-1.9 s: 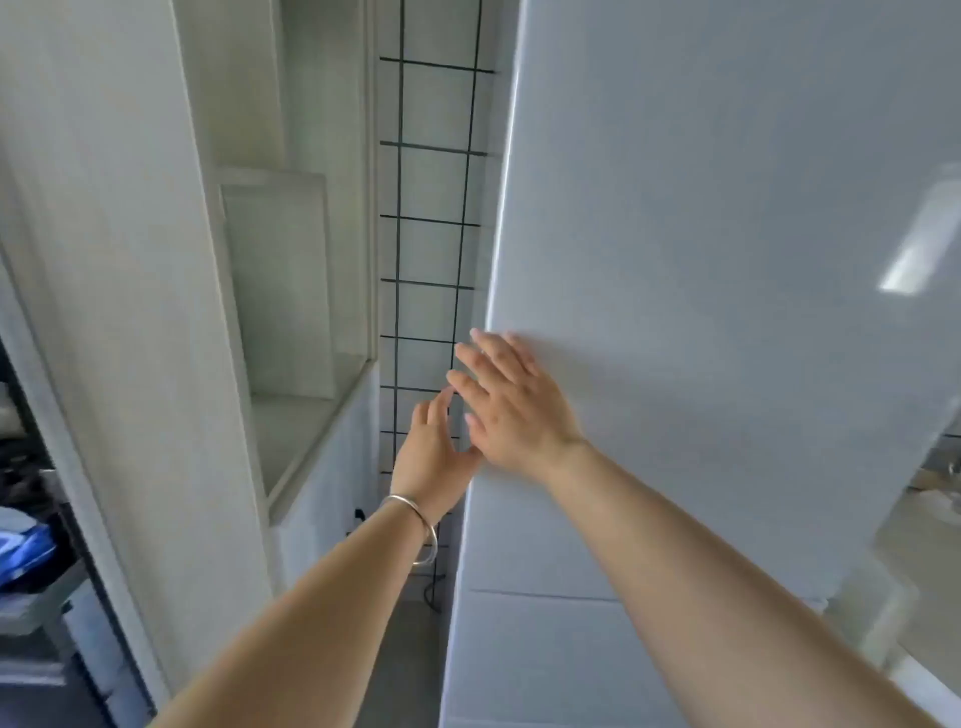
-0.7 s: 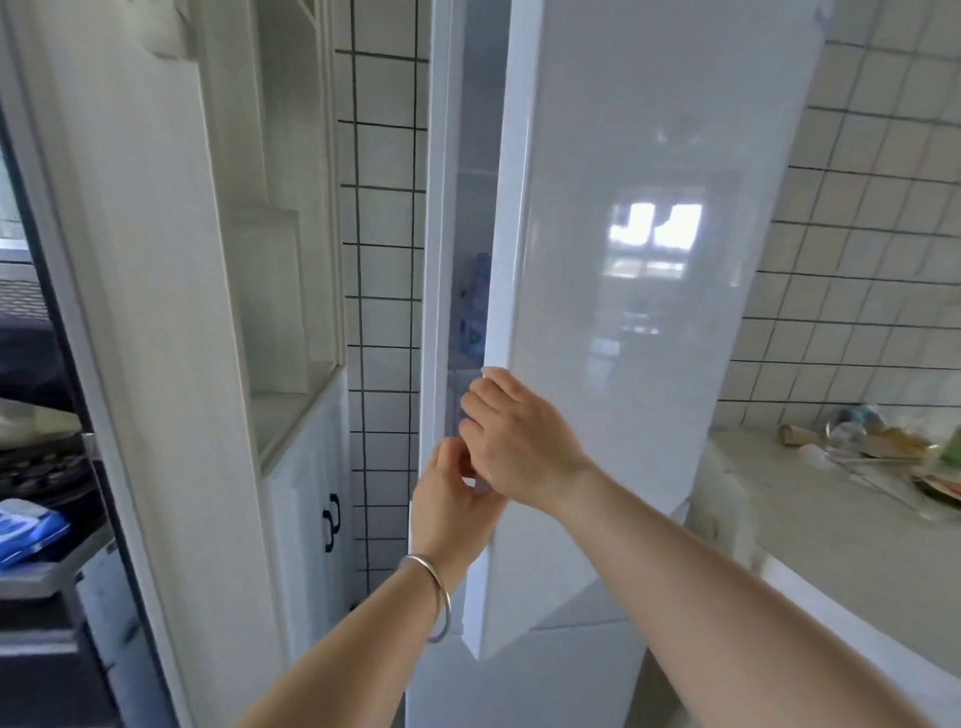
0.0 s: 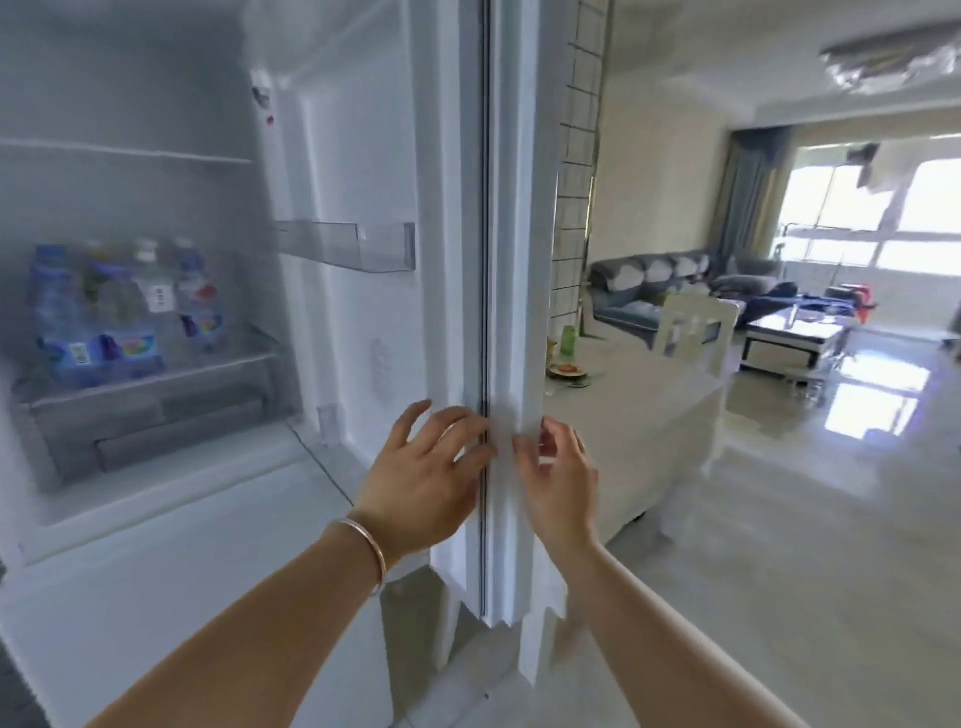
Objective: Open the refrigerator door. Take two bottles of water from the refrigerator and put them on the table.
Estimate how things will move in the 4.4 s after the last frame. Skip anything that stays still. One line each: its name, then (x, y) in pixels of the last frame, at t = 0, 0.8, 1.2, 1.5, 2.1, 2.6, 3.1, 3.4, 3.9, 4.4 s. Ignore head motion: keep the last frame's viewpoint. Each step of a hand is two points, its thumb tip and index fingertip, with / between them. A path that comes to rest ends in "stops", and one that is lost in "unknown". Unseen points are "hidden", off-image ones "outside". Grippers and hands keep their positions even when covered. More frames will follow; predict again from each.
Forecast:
white refrigerator door: (428, 285) (461, 263) (460, 265) (448, 265) (367, 274) stops
blue-capped water bottle: (66, 330) (66, 330) (66, 330) (66, 330) (66, 330) (66, 330) (67, 327) (64, 321) (56, 299) (276, 370)
blue-capped water bottle: (128, 324) (128, 324) (128, 324) (128, 324) (128, 324) (128, 324) (125, 317) (125, 316) (136, 299) (375, 385)
left hand: (476, 470)/(488, 443) (551, 395)/(581, 372) (581, 382)/(608, 337) (564, 364)/(577, 346) (159, 365)/(159, 353) (88, 338)/(51, 334) (96, 323)/(53, 327) (99, 317)/(55, 324) (93, 302)/(51, 293) (299, 364)/(294, 352)
right hand: (515, 432)/(528, 421) (605, 359)/(608, 351) (598, 343)/(603, 354) (597, 306)/(606, 303) (214, 345)/(212, 336) (112, 331)/(144, 312) (97, 327)/(132, 305) (97, 323)/(131, 305) (94, 304)/(158, 288) (329, 376)/(396, 358)

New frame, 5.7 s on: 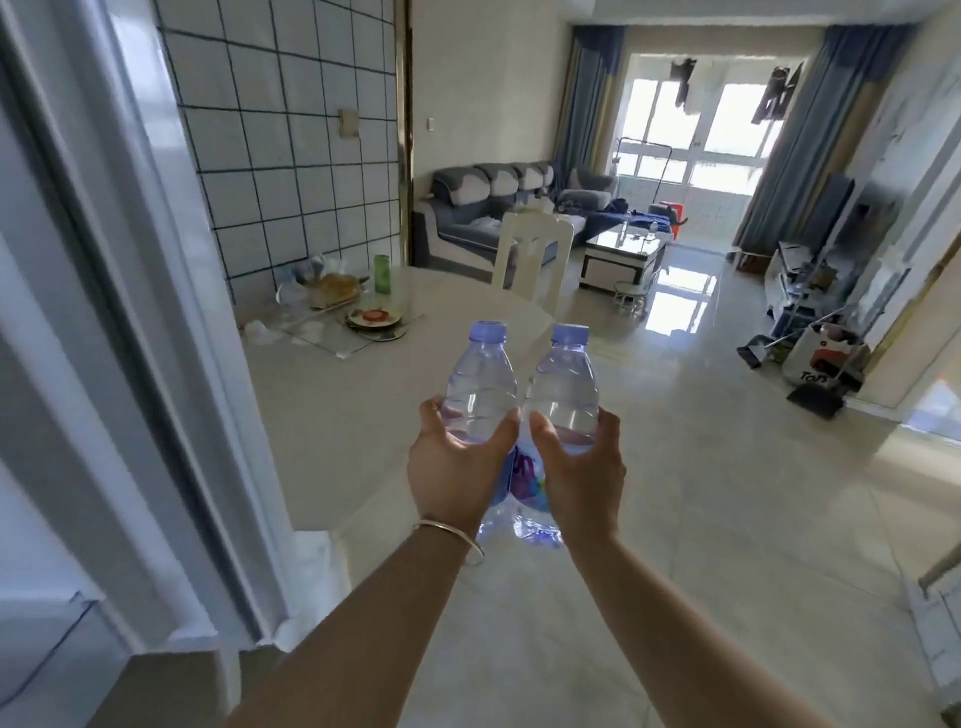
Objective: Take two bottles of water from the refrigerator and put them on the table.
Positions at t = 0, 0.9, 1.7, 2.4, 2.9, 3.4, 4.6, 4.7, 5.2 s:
blue-capped water bottle: (480, 420) (274, 340) (141, 341) (127, 370) stops
blue-capped water bottle: (559, 425) (312, 324) (185, 330) (178, 348) stops
left hand: (516, 407)/(463, 407) (286, 321)/(254, 341) (160, 330)/(143, 339) (147, 353)/(121, 370) (159, 355)/(130, 364) (182, 341)/(132, 348) (472, 444)/(430, 437) (476, 461)/(435, 452) outside
right hand: (532, 411)/(575, 401) (299, 317)/(314, 315) (172, 338)/(185, 321) (165, 353)/(178, 337) (169, 353)/(181, 334) (217, 323)/(223, 310) (486, 427)/(464, 397) (492, 441)/(466, 406) outside/(290, 670)

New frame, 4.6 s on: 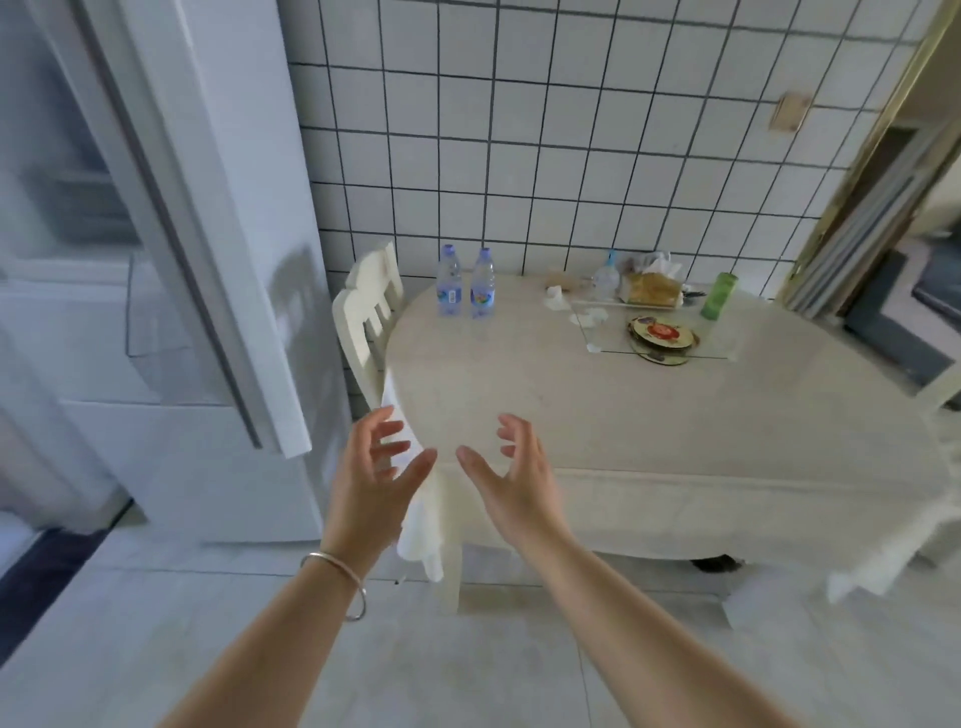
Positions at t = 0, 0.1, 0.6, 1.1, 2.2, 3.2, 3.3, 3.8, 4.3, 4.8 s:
blue-capped water bottle: hidden hidden (76, 103) (76, 103) (76, 103) (73, 101) (72, 103) outside outside outside
blue-capped water bottle: hidden hidden (113, 109) (113, 109) (113, 109) (115, 111) (112, 108) (50, 82) outside outside
left hand: (434, 449)/(399, 408) (394, 456)/(354, 411) (31, 458)/outside outside (79, 107)/(73, 104) (91, 101)/(77, 104) (91, 103)/(78, 107) (15, 54)/outside outside/(6, 191) outside
right hand: (459, 446)/(494, 411) (421, 453)/(459, 412) (51, 484)/(120, 425) outside/(3, 267) (88, 100)/(111, 94) (69, 86)/(100, 78) (63, 83)/(101, 79) (1, 47)/(29, 40) outside outside

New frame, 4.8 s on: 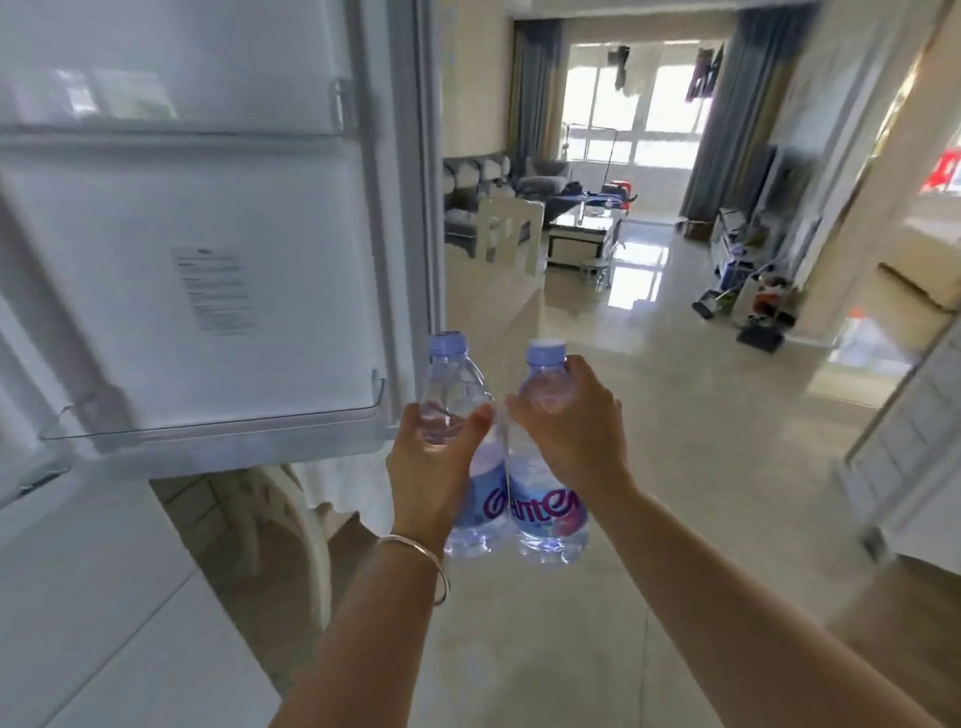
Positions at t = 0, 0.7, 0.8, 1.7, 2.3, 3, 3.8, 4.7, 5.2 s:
blue-capped water bottle: (461, 443) (544, 303) (530, 290) (381, 295) (294, 300) (283, 310) stops
blue-capped water bottle: (547, 450) (592, 307) (574, 292) (403, 281) (315, 289) (306, 299) stops
left hand: (489, 405)/(459, 409) (555, 280)/(537, 291) (540, 268)/(524, 279) (380, 275)/(371, 292) (305, 291)/(284, 301) (296, 306)/(269, 308) (385, 254)/(361, 246) (538, 297)/(503, 284) (584, 325)/(551, 309)
right hand: (507, 393)/(529, 381) (568, 274)/(584, 264) (551, 262)/(564, 254) (387, 264)/(390, 260) (302, 279)/(308, 272) (294, 290)/(299, 285) (394, 252)/(393, 240) (548, 277)/(546, 263) (590, 303)/(565, 276)

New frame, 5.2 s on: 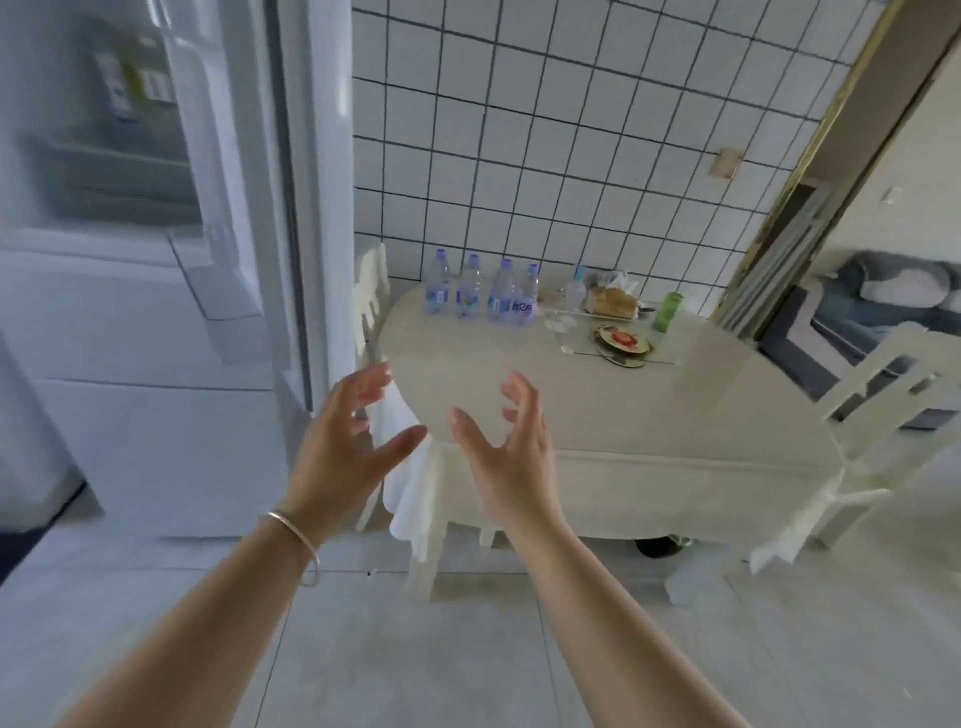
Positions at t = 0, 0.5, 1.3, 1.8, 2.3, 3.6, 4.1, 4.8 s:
white-capped water bottle with white label: hidden (160, 89) (160, 89) (160, 89) (170, 93) (8, 130) outside (511, 423)
blue-capped water bottle: hidden (202, 103) (202, 103) (202, 103) (201, 101) (42, 162) outside (568, 522)
left hand: (430, 431)/(392, 368) outside (10, 130)/outside (131, 104)/(124, 89) (187, 102)/(171, 86) outside/(46, 129) outside/(16, 383) (526, 422)/(551, 426)
right hand: (452, 408)/(505, 364) outside/(70, 250) (48, 120)/(93, 122) (149, 101)/(184, 102) (187, 109)/(197, 92) (46, 158)/(50, 141) outside (555, 475)/(609, 523)

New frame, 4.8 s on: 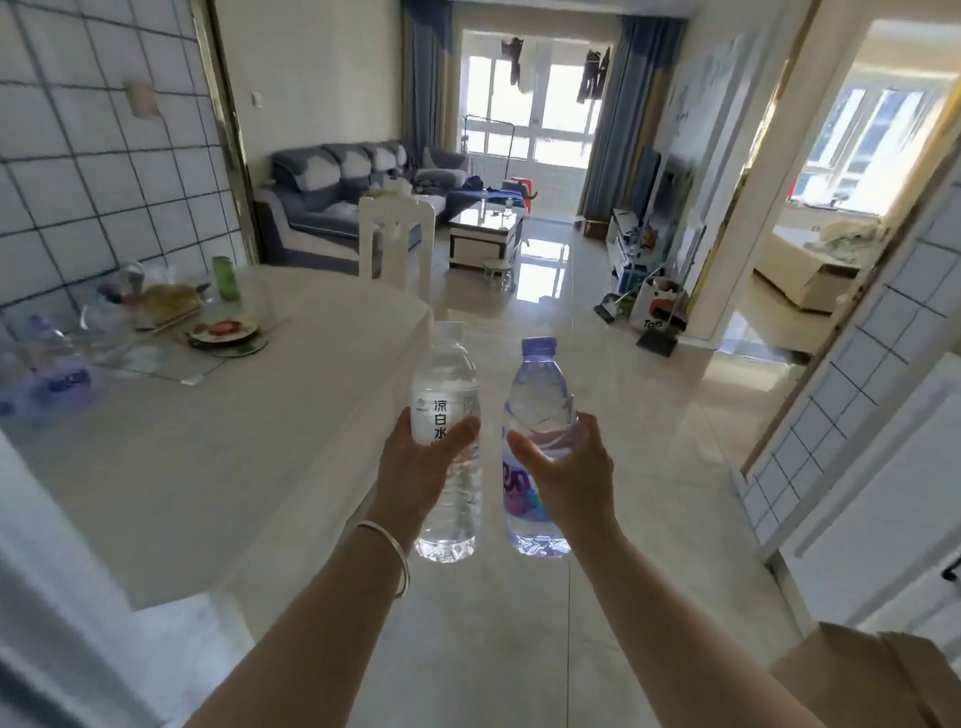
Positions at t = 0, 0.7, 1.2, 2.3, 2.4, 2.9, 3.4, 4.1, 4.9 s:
white-capped water bottle with white label: (446, 438) (267, 353) (45, 391) outside outside outside stops
blue-capped water bottle: (539, 446) (323, 347) (115, 365) outside stops
left hand: (482, 419)/(461, 411) (283, 329)/(268, 346) (71, 371)/(38, 387) outside outside outside (131, 382)/(61, 388) (348, 370)/(293, 370) (403, 596)/(321, 614)
right hand: (506, 433)/(548, 421) (303, 346)/(321, 342) (94, 370)/(113, 359) outside outside (15, 399)/(40, 385) (188, 337)/(191, 324) (370, 363)/(378, 342) (439, 570)/(401, 505)

